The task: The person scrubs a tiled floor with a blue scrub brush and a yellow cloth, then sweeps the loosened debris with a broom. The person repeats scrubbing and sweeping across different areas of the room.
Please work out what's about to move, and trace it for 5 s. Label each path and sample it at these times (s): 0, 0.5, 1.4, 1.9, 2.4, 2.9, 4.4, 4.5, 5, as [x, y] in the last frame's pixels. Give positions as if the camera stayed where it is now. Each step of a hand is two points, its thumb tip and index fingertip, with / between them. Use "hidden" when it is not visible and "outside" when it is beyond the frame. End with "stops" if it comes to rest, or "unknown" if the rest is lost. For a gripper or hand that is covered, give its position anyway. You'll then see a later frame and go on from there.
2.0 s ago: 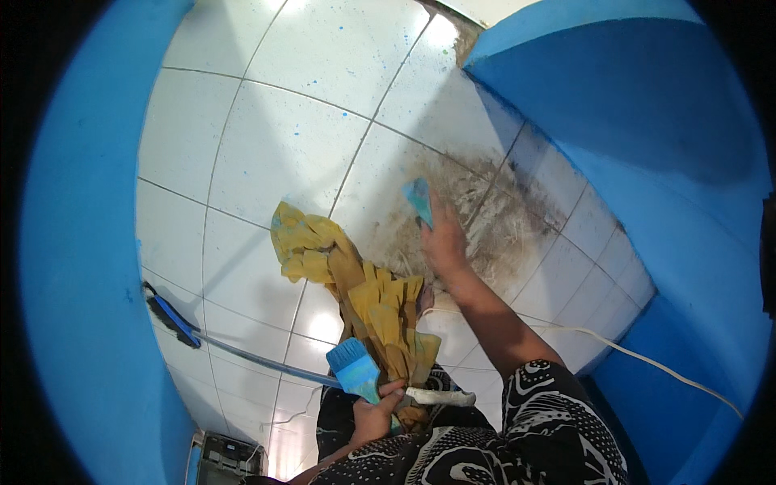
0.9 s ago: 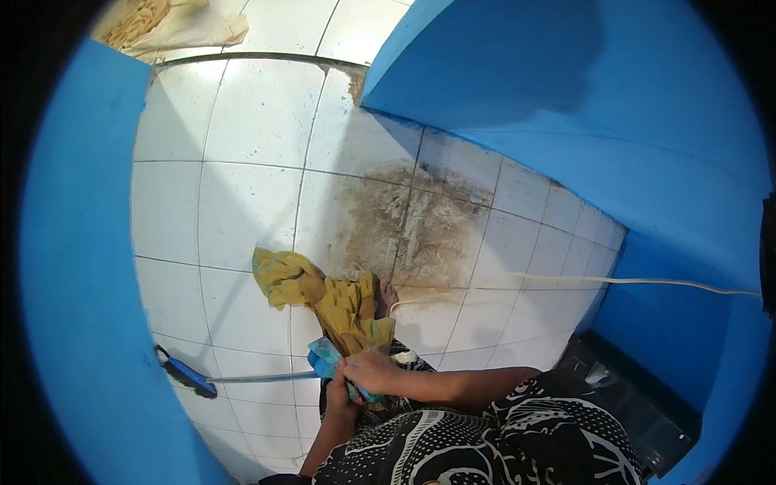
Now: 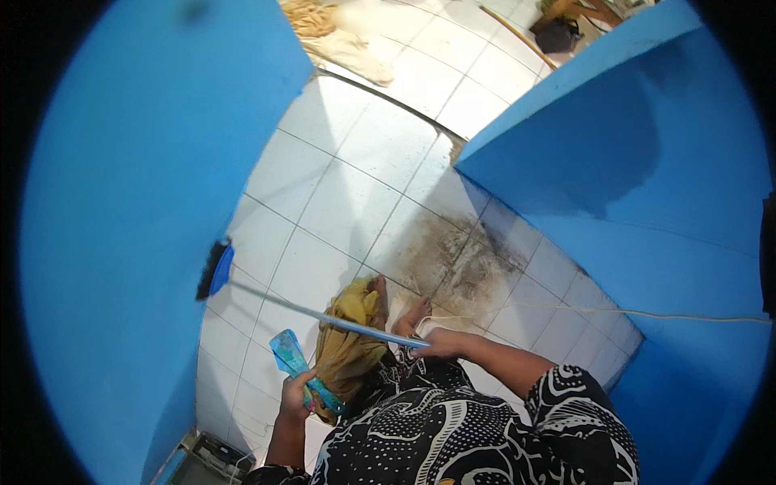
blue broom with black bristles: [309, 312] [346, 321] [516, 399] [578, 345] [460, 367] [469, 336] [387, 427] [359, 429] [434, 391]
yellow cloth: [349, 343] [302, 377] [284, 386] [305, 363] [293, 378] [270, 368] [263, 398] [267, 402] [283, 385]
blue paintbrush: [289, 359] [259, 389] [241, 385] [247, 383] [245, 378] [227, 379] [226, 393] [225, 393] [230, 398]
paint-stained scraper with teal handle: [299, 364] [271, 396] [252, 391] [257, 389] [255, 384] [238, 386] [236, 399] [236, 401] [239, 406]
left hand: [312, 373]/[316, 374] [282, 400]/[283, 401] [263, 397]/[262, 399] [270, 396]/[269, 398] [266, 391]/[268, 393] [245, 392]/[248, 394] [247, 407]/[247, 407] [246, 406]/[246, 408] [249, 411]/[249, 413]
right hand: [412, 356]/[427, 353] [421, 369]/[429, 362] [500, 447]/[495, 449] [555, 368]/[555, 367] [458, 423]/[462, 420] [459, 389]/[465, 377] outside/[406, 473] outside/[405, 476] [431, 432]/[436, 424]

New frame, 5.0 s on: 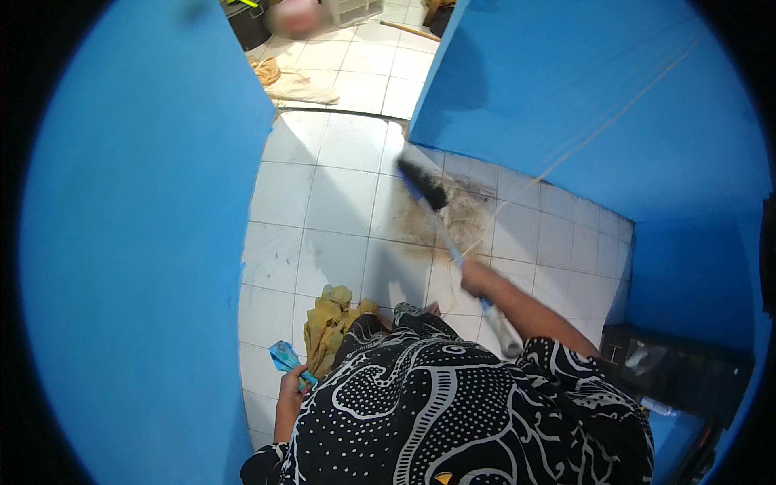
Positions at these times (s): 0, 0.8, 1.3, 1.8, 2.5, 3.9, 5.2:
blue broom with black bristles: [449, 242] [359, 172] [304, 140] [297, 142] [290, 150] [278, 371] [293, 390]
yellow cloth: [330, 325] [307, 357] [313, 335] [320, 329] [304, 353] [322, 409] [332, 419]
blue paintbrush: [284, 359] [284, 386] [293, 376] [309, 379] [295, 396] [315, 434] [337, 446]
paint-stained scraper with teal handle: [295, 365] [294, 386] [301, 375] [318, 377] [304, 394] [322, 433] [343, 443]
left hand: [306, 366]/[306, 370] [303, 386]/[309, 389] [310, 373]/[317, 375] [328, 373]/[337, 377] [313, 391]/[316, 393] [328, 428]/[334, 429] [347, 439]/[351, 437]
right hand: [466, 282]/[467, 278] [375, 196]/[378, 196] [360, 148]/[361, 145] [317, 157]/[320, 157] [312, 166]/[314, 165] [327, 351]/[324, 342] [320, 375]/[320, 367]

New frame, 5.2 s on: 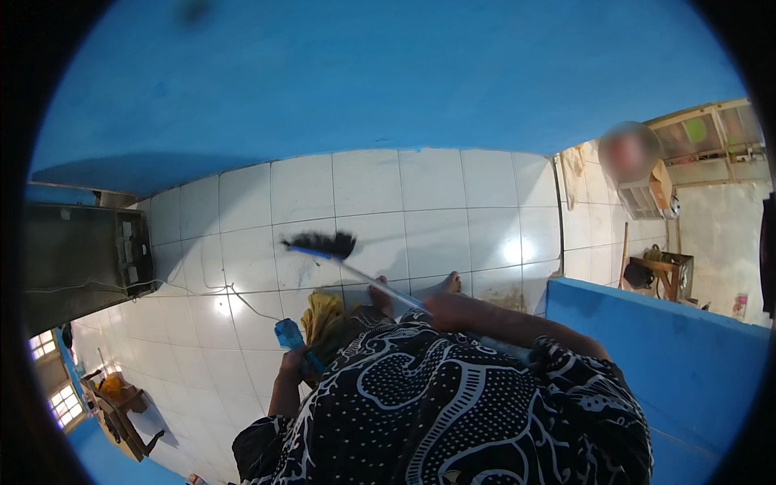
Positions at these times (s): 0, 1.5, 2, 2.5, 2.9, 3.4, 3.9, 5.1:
blue broom with black bristles: [382, 287] [574, 320] [510, 321] [538, 289] [430, 298] [388, 303] [396, 272] [349, 270]
yellow cloth: [323, 320] [365, 319] [385, 315] [365, 330] [326, 354] [296, 368] [292, 343] [368, 296]
blue paintbrush: [289, 336] [326, 322] [346, 315] [325, 339] [284, 361] [265, 381] [252, 347] [314, 274]
paint-stained scraper with teal handle: [297, 342] [334, 329] [354, 323] [333, 346] [293, 368] [274, 386] [265, 356] [374, 240]
left hand: [310, 347]/[309, 347] [344, 337]/[342, 340] [359, 330]/[359, 335] [344, 354]/[342, 359] [304, 375]/[304, 377] [285, 391]/[288, 391] [273, 359]/[281, 359] [347, 283]/[351, 276]
right hand: [434, 324]/[433, 317] [569, 360]/[569, 360] [546, 379]/[540, 367] [538, 332]/[541, 328] [482, 354]/[477, 343] [437, 351]/[437, 342] [428, 320]/[430, 307] [363, 275]/[370, 278]

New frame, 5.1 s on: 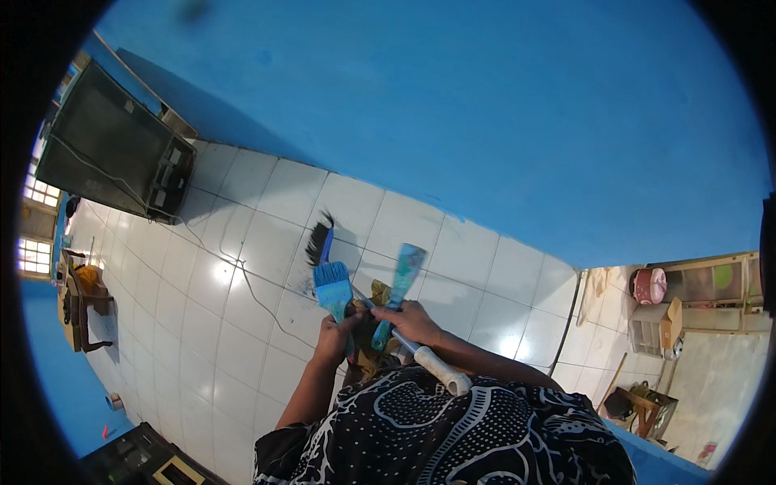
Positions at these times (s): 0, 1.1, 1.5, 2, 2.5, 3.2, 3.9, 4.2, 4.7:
blue broom with black bristles: [365, 303] [286, 259] [333, 248] [373, 222] [351, 243] [344, 246] stops
yellow cloth: [371, 333] [350, 260] [380, 242] [386, 252] [384, 257] [379, 259] stops
blue paintbrush: [333, 292] [275, 237] [316, 231] [305, 234] [319, 261] [316, 265] stops
paint-stained scraper with teal handle: [399, 289] [465, 279] [491, 272] [472, 252] [462, 251] [463, 223] [456, 223] [449, 219] [446, 229]
left hand: [358, 314]/[364, 309] [314, 250]/[305, 249] [351, 234]/[342, 238] [333, 241]/[325, 242] [339, 260]/[332, 261] [333, 266]/[327, 265] stops
right hand: [376, 314]/[380, 319] [461, 280]/[464, 278] [494, 279]/[495, 276] [474, 255]/[477, 254] [458, 260]/[465, 251] [459, 231]/[463, 225] [452, 227]/[456, 227] [446, 222]/[451, 221] [444, 231]/[447, 230]

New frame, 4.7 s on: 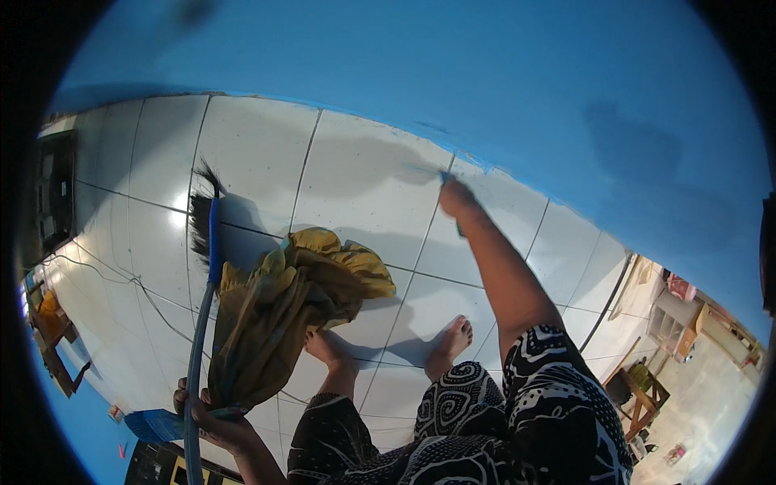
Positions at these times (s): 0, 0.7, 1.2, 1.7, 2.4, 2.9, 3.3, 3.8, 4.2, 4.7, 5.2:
yellow cloth: [286, 306] [275, 307] [277, 300] [258, 311] [263, 310] [283, 302] [286, 302] [289, 301] [287, 302] [277, 306] [271, 308]
paint-stained scraper with teal handle: [449, 183] [429, 173] [427, 166] [383, 185] [485, 229] [491, 186] [494, 182] [475, 167] [497, 181] [487, 185] [495, 193]
right hand: [444, 189]/[449, 184] [417, 185]/[432, 168] [412, 181]/[423, 162] [375, 193]/[391, 172] [480, 239]/[493, 218] [480, 183]/[505, 189] [486, 179]/[508, 185] [467, 164]/[494, 169] [486, 177]/[511, 182] [475, 182]/[501, 184] [487, 186]/[507, 204]

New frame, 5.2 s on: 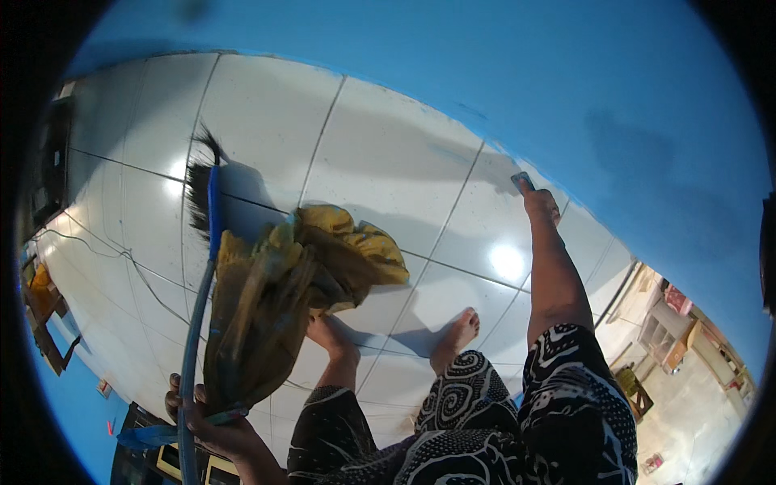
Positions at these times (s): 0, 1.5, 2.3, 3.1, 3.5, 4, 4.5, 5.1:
yellow cloth: [283, 291] [300, 290] [285, 291] [270, 294] [255, 299] [253, 296] [249, 296] [232, 301]
paint-stained scraper with teal handle: [525, 187] [465, 193] [445, 161] [419, 177] [402, 148] [385, 185] [364, 213] [309, 190]
right hand: [519, 179]/[535, 199] [453, 200]/[473, 184] [430, 172]/[450, 150] [410, 184]/[427, 162] [391, 153]/[410, 131] [386, 195]/[387, 170] [369, 234]/[359, 202] [309, 199]/[309, 173]

